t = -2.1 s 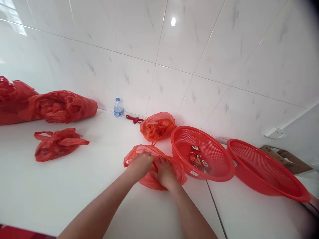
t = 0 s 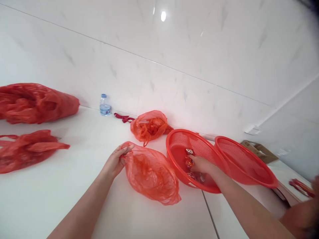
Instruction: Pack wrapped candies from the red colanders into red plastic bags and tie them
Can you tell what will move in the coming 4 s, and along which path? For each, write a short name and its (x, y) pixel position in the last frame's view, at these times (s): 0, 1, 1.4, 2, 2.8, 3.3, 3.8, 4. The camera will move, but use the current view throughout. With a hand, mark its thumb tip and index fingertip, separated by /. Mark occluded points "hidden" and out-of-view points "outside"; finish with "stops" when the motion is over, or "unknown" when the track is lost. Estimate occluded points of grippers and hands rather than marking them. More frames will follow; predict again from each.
translucent red plastic bag: (151, 174) (141, 165) (146, 166) (148, 168) (144, 166) (145, 164) (148, 166) (149, 166)
red and gold wrapped candy: (189, 162) (143, 160) (145, 160) stops
dark red candy with white label: (198, 165) (198, 165) (198, 160) (199, 156) (153, 162) stops
left hand: (129, 148)/(129, 145) (124, 146)/(126, 139) (126, 147)/(128, 140) stops
right hand: (192, 169)/(186, 157) (154, 164)/(152, 153) unknown

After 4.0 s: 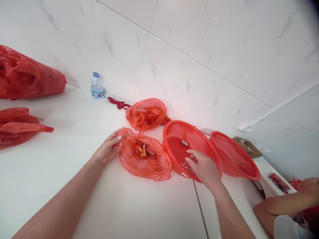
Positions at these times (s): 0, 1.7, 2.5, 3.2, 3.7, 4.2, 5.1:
red candy with white dots: (185, 165) (137, 158) stops
pink wrapped candy: (193, 169) (193, 169) (193, 169) (187, 149) (185, 146) (184, 144) (153, 154)
dark red candy with white label: (185, 143) (185, 143) (185, 143) (185, 143) (185, 142) (186, 141) (150, 151)
right hand: (188, 159)/(186, 153) (145, 162)/(144, 164) (192, 156)/(193, 156) (188, 152)/(189, 150) unknown

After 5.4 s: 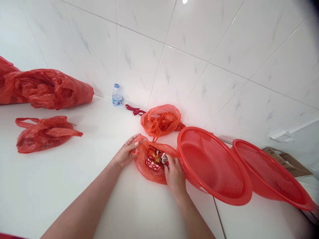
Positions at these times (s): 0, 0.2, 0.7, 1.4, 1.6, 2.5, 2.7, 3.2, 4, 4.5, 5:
pink wrapped candy: (166, 163) (167, 163) (166, 164) (162, 166) (162, 166) (159, 172) stops
dark red candy with white label: (164, 158) (165, 158) (164, 158) (164, 159) (164, 159) (159, 164) (160, 164) (159, 165) (159, 165) (162, 162) (168, 160)
right hand: (168, 166)/(167, 155) (170, 166)/(168, 153) (166, 167)/(164, 161) (171, 165)/(169, 156) (171, 165)/(169, 155) (163, 166)/(162, 162) (163, 165)/(164, 159) (166, 164)/(168, 157) (167, 164)/(166, 157) (169, 165)/(167, 166) (173, 163)/(171, 163)

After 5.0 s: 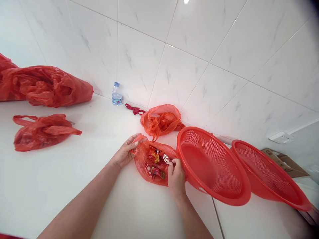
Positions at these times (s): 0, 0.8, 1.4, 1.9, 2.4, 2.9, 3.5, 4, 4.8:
right hand: (172, 163)/(170, 163) (173, 160)/(170, 159) (171, 159)/(169, 159) (171, 159)/(168, 160) (170, 159)/(168, 158) (169, 159)/(167, 157) stops

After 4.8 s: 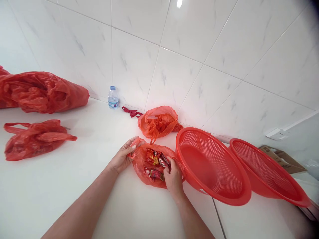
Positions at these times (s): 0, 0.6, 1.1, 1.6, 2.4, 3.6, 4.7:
right hand: (169, 168)/(166, 158) (168, 165)/(166, 157) (165, 163)/(165, 162) (166, 164)/(164, 161) (167, 163)/(165, 159) (166, 165)/(164, 157) (163, 182)/(159, 173)

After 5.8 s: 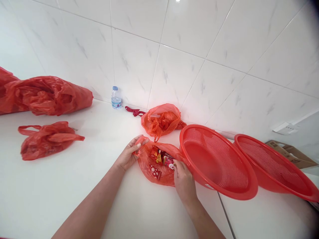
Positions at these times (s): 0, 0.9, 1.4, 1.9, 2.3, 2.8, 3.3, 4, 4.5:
red candy with white dots: (156, 173) (157, 171) (166, 168) (154, 162) stops
left hand: (141, 144)/(143, 136) (141, 144)/(143, 136) (141, 144)/(143, 136) (142, 144)/(143, 136) (142, 145)/(143, 136) (143, 147)/(145, 136) (146, 148)/(146, 137) (151, 155)/(150, 145) (149, 152)/(148, 142)
right hand: (177, 167)/(173, 160) (164, 174)/(158, 171) (172, 171)/(168, 167) (162, 166)/(159, 163) (163, 158)/(159, 150) (158, 151)/(154, 146) (160, 148)/(162, 150) (161, 152)/(161, 157) (161, 156)/(160, 155)

